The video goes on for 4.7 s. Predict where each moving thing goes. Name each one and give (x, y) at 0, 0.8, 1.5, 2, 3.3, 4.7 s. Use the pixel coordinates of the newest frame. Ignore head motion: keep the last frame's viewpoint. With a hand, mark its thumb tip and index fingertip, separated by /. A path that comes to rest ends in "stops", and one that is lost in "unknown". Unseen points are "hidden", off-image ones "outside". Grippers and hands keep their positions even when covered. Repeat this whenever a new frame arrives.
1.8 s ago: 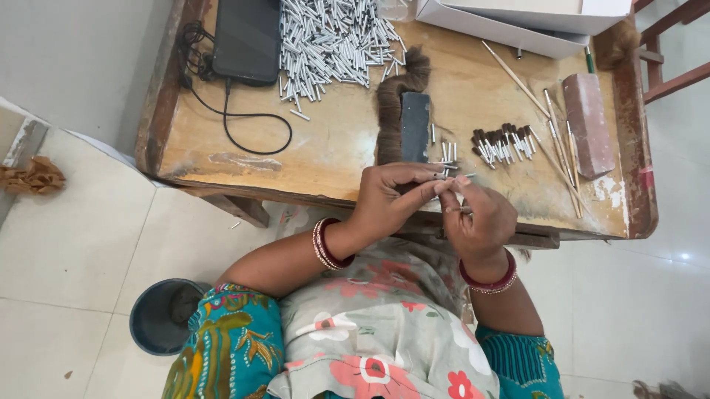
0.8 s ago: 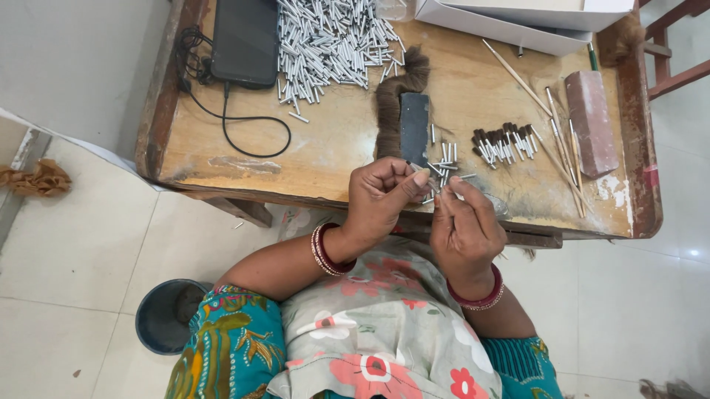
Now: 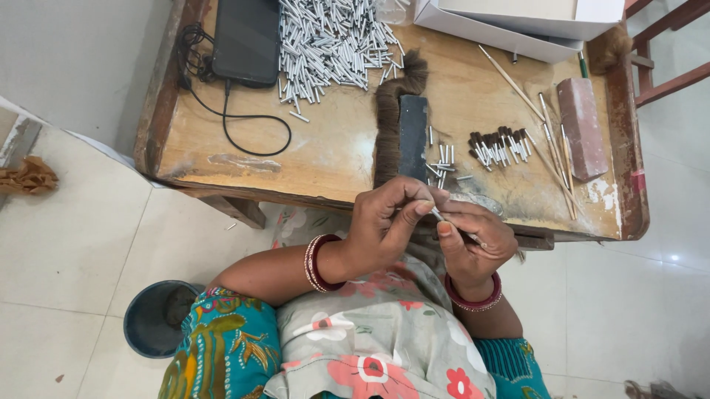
metal ferrule with bristles: hidden hidden hidden hidden (426, 176) (431, 202)
left hand: (425, 201)/(427, 205) (419, 201)/(427, 201) (417, 199)/(426, 195) (442, 221)/(452, 220) (413, 173)/(417, 170) (437, 216)/(435, 218)
right hand: (441, 225)/(447, 215) (446, 227)/(452, 218) (446, 229)/(453, 220) (445, 226)/(446, 218) (443, 199)/(449, 190) (443, 220)/(450, 213)

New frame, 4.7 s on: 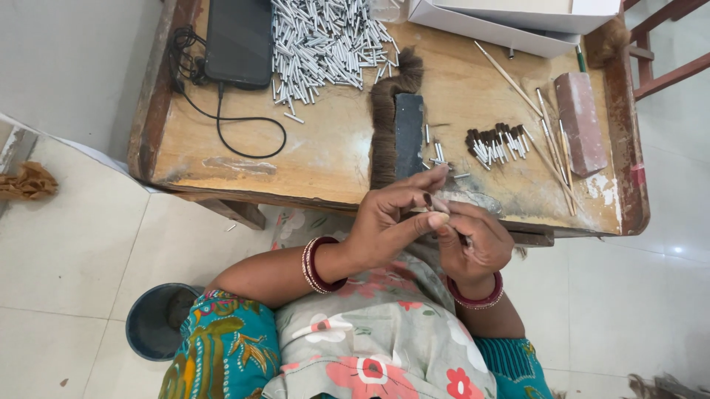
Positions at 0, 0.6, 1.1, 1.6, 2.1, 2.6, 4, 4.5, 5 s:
thin wooden stick: (467, 241) (502, 161) (458, 146) (462, 172) (466, 203) (471, 241) hidden hidden hidden
metal ferrule with bristles: (430, 203) (480, 144) (475, 147) (469, 152) (469, 152) (469, 152) hidden hidden hidden
metal ferrule with bristles: hidden hidden hidden (429, 171) (424, 181) (437, 213) hidden hidden hidden
metal ferrule with bristles: hidden hidden hidden hidden hidden hidden (424, 121) (415, 161) (417, 170)
left hand: (436, 217)/(434, 218) (398, 145)/(395, 125) (399, 148)/(398, 132) (415, 175)/(420, 171) (424, 188)/(423, 190) (426, 207)/(431, 208) (394, 146)/(391, 132) (412, 167)/(416, 163) (402, 163)/(406, 160)
right hand: (442, 221)/(449, 213) (484, 158)/(497, 151) (455, 149)/(460, 144) (448, 203)/(452, 172) (438, 197)/(446, 195) (441, 223)/(450, 215) (436, 131)/(441, 123) (456, 166)/(491, 128) (445, 194)/(450, 186)

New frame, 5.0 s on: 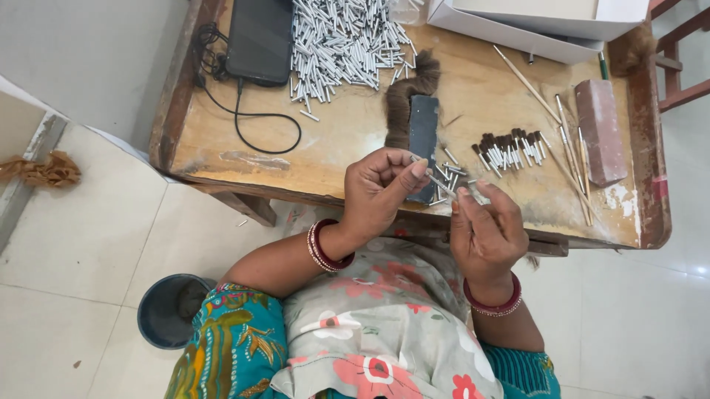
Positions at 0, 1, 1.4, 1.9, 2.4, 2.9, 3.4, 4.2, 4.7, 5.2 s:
thin wooden stick: hidden (489, 243) (482, 255) (469, 156) (478, 200) hidden hidden (475, 242) (472, 269) (550, 191)
metal ferrule with bristles: (430, 174) (446, 214) (448, 208) hidden hidden hidden hidden hidden hidden hidden
metal ferrule with bristles: hidden hidden hidden (444, 144) (451, 185) (431, 179) (424, 180) (440, 214) (439, 208) hidden
left hand: (416, 167)/(419, 164) (434, 204)/(439, 208) (444, 221)/(450, 222) (414, 155)/(412, 135) (436, 199)/(446, 184) (420, 173)/(425, 172) (415, 173)/(416, 177) (427, 202)/(432, 204) (443, 223)/(448, 228) (498, 166)/(508, 142)
right hand: (458, 199)/(463, 191) (453, 225)/(461, 218) (452, 232)/(457, 223) (458, 158)/(461, 156) (452, 198)/(461, 187) (455, 204)/(463, 195) (445, 202)/(451, 195) (447, 225)/(452, 218) (450, 240)/(456, 238) (545, 183)/(551, 181)

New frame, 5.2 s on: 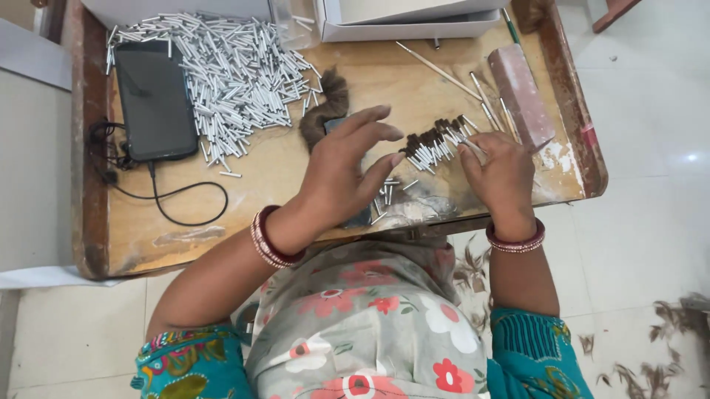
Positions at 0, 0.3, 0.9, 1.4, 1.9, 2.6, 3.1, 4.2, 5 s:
thin wooden stick: (477, 150) (487, 151) (460, 139) (482, 168) (483, 189) (498, 165) (487, 175) stops
bunch of bristled brush heads: (437, 143) (440, 151) (431, 162) (442, 158) (437, 168) (432, 163) hidden (411, 143) (398, 152)
left hand: (396, 159)/(394, 133) (401, 173)/(410, 151) (414, 179)/(439, 135) (456, 134)/(450, 109) (430, 188)/(457, 144) (427, 182)/(442, 135) (413, 181)/(432, 161) (432, 158)/(442, 153) (413, 171)/(431, 163)
right hand: (469, 144)/(475, 140) (474, 151)/(476, 143) (458, 154)/(449, 139) (492, 163)/(472, 155) (485, 193)/(473, 177) (485, 176)/(497, 144) (445, 160)/(470, 129) (391, 165)/(409, 114) (395, 142)/(406, 141)

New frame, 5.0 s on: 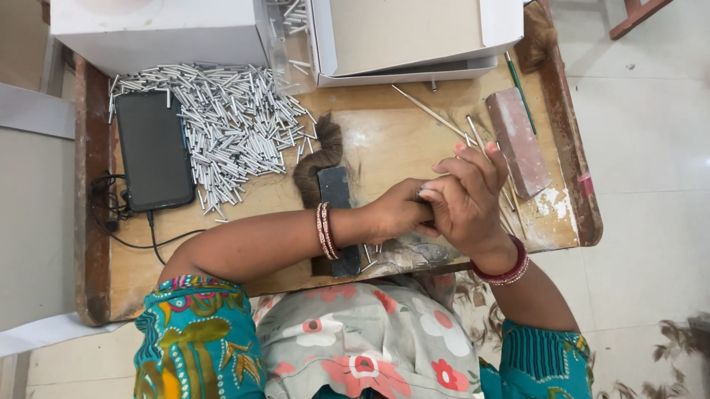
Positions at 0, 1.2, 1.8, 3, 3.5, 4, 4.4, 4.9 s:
bunch of bristled brush heads: (424, 194) (421, 193) (423, 194) (413, 198) (417, 196) (416, 118) (395, 95) (371, 68)
left hand: (438, 211)/(456, 203) (435, 211)/(446, 206) (439, 207)/(443, 210) (426, 213)/(437, 211) (432, 214)/(441, 216) (410, 125)/(419, 116) (372, 57)/(361, 57) (377, 42)/(384, 34)
right hand: (422, 188)/(433, 185) (435, 187)/(441, 187) (446, 189)/(451, 187) (423, 184)/(430, 185) (431, 192)/(431, 178) (462, 177)/(466, 174) (463, 165)/(474, 162) (456, 145)/(468, 142)

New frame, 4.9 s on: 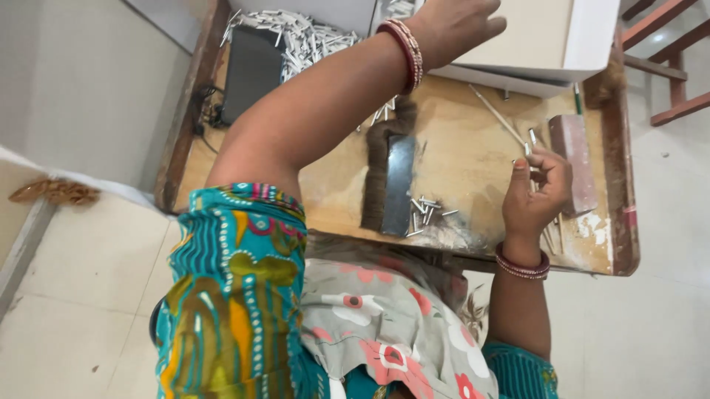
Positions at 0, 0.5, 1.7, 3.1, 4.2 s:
dark rectangular block: (398, 185) (406, 159) (410, 168) (407, 165) (415, 163)
strip of brown hair: (378, 161) (384, 139) (382, 139) (388, 141) (393, 138)
bunch of bristled brush heads: (459, 56) (444, 26) hidden hidden hidden
left hand: (470, 33)/(480, 28) (390, 110)/(392, 110) (381, 206)/(393, 140) (409, 183)/(399, 126) (407, 211)/(400, 139)
right hand: (518, 154)/(529, 156) (397, 174)/(417, 144) (417, 178)/(417, 166) (418, 189)/(424, 171) (412, 211)/(417, 191)

